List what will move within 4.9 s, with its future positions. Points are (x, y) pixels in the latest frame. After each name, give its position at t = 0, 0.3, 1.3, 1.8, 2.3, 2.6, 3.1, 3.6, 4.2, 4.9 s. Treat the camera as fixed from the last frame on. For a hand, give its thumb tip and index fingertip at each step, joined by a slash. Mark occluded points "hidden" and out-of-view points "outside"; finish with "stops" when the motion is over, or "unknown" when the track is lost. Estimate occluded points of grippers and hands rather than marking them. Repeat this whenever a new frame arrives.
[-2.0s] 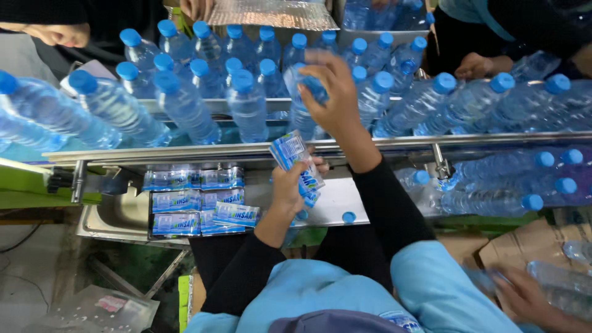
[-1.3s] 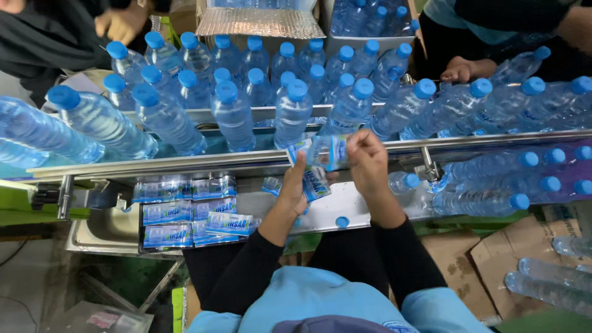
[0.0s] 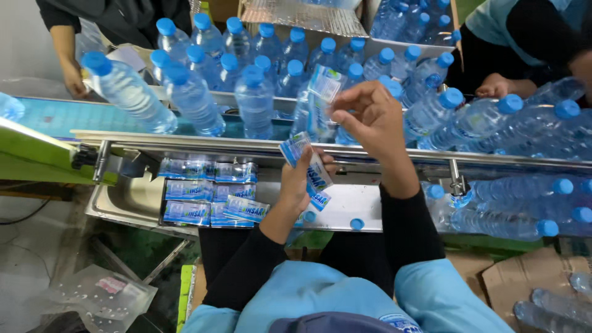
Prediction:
stack of blue bottle labels: (307, 165) (305, 163) (342, 189) (353, 174) (332, 208) (370, 178) (381, 175) (390, 166) (383, 174) (348, 178)
blue label sleeve: (323, 97) (336, 109) hidden hidden hidden hidden hidden hidden hidden hidden
blue label sleeve: hidden hidden (445, 90) (521, 119) (521, 119) (521, 119) (521, 119) hidden hidden hidden
blue label sleeve: hidden hidden hidden hidden hidden (382, 169) (522, 99) (526, 121) hidden hidden
blue label sleeve: hidden hidden hidden hidden hidden hidden hidden hidden outside (564, 115)
left hand: (311, 144)/(324, 150) (321, 157)/(321, 152) (339, 198)/(347, 175) (363, 183)/(353, 163) (350, 204)/(345, 199) (390, 184)/(384, 173) (391, 162)/(399, 172) (410, 162)/(408, 164) (392, 166)/(404, 165) (357, 167)/(356, 169)
right hand: (335, 113)/(349, 95) (341, 137)/(350, 124) (439, 90)/(445, 94) (429, 122)/(494, 94) (351, 207)/(359, 195) (400, 181)/(406, 176) (516, 94)/(526, 88) (497, 140)/(555, 132) (484, 90)/(493, 84) (370, 178)/(376, 174)

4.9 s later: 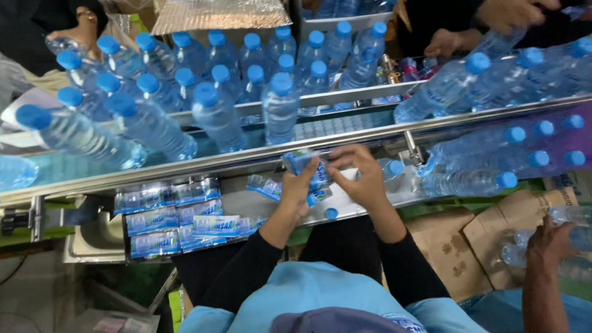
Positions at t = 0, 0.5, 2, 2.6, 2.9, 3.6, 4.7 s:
stack of blue bottle labels: (308, 174) (298, 178) (310, 169) (312, 173) (310, 173) (326, 172) (321, 181)
blue label sleeve: (310, 161) (325, 78) hidden hidden hidden hidden hidden
blue label sleeve: hidden hidden hidden (373, 76) (387, 84) (434, 89) hidden
blue label sleeve: hidden hidden hidden hidden hidden (350, 162) (457, 87)
left hand: (314, 161)/(315, 162) (301, 165)/(313, 161) (320, 155)/(325, 151) (303, 148)/(329, 156) (306, 151)/(328, 158) (332, 156)/(337, 161) (332, 168)/(332, 168)
right hand: (324, 172)/(330, 166) (321, 76)/(320, 64) (366, 116)/(418, 93) (369, 80)/(373, 77) (382, 77)/(413, 49) (364, 155)/(369, 152) (340, 175)/(346, 160)

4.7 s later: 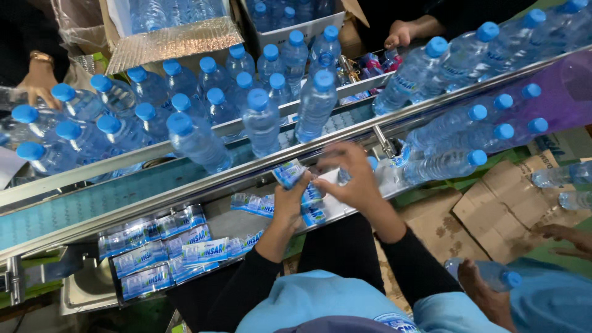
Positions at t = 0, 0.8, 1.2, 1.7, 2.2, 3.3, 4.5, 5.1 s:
stack of blue bottle labels: (301, 190) (297, 187) (303, 185) (293, 190) (282, 190) (192, 226) (212, 216) (230, 209)
blue label sleeve: (291, 173) (307, 112) (336, 108) (336, 108) hidden hidden hidden hidden
blue label sleeve: hidden hidden (312, 174) (325, 85) (357, 94) hidden hidden hidden
blue label sleeve: hidden hidden hidden hidden hidden hidden (59, 198) (223, 174)
left hand: (308, 175)/(309, 175) (307, 175)/(309, 164) (307, 165)/(308, 169) (288, 168)/(306, 171) (284, 174)/(282, 170) (187, 216)/(189, 198) (215, 207)/(209, 184) (235, 197)/(231, 178)
right hand: (314, 182)/(319, 166) (313, 102)/(340, 61) (312, 173)/(318, 170) (321, 83)/(324, 67) (287, 178)/(296, 152) (158, 160)/(161, 101) (181, 116)/(172, 112) (241, 105)/(238, 83)

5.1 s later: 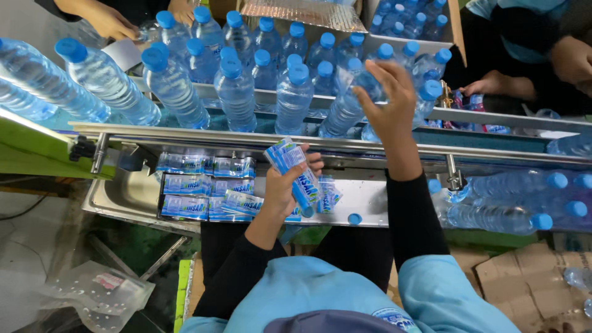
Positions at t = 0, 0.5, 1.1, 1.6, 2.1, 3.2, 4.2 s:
stack of blue bottle labels: (295, 174) (316, 177) (317, 175) (340, 174) (330, 179) (356, 181) (362, 186)
blue label sleeve: (354, 81) (467, 109) (467, 109) (467, 109) (467, 109) hidden hidden
blue label sleeve: hidden (313, 158) (385, 81) (411, 111) (411, 111) hidden hidden
blue label sleeve: hidden hidden hidden hidden hidden (476, 115) (557, 120)
left hand: (305, 164)/(306, 147) (326, 160)/(326, 164) (326, 173)/(332, 160) (361, 162)/(358, 163) (347, 175)/(344, 171) (373, 174)/(375, 172) (363, 161)/(380, 174)
right hand: (354, 85)/(367, 63) (329, 172)/(339, 159) (383, 80)/(387, 74) (370, 163)/(408, 132) (380, 157)/(383, 155) (468, 114)/(529, 95) (460, 103)/(466, 107)

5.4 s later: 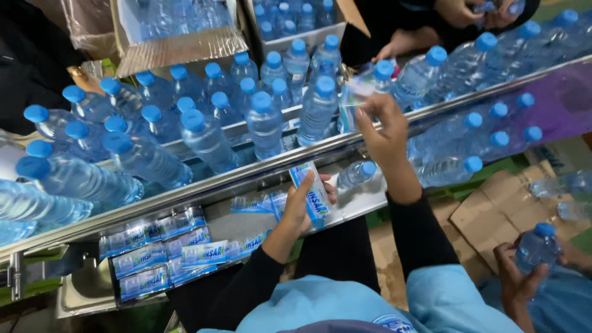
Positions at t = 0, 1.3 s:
right hand: (359, 109)/(365, 108) (343, 104)/(349, 103)

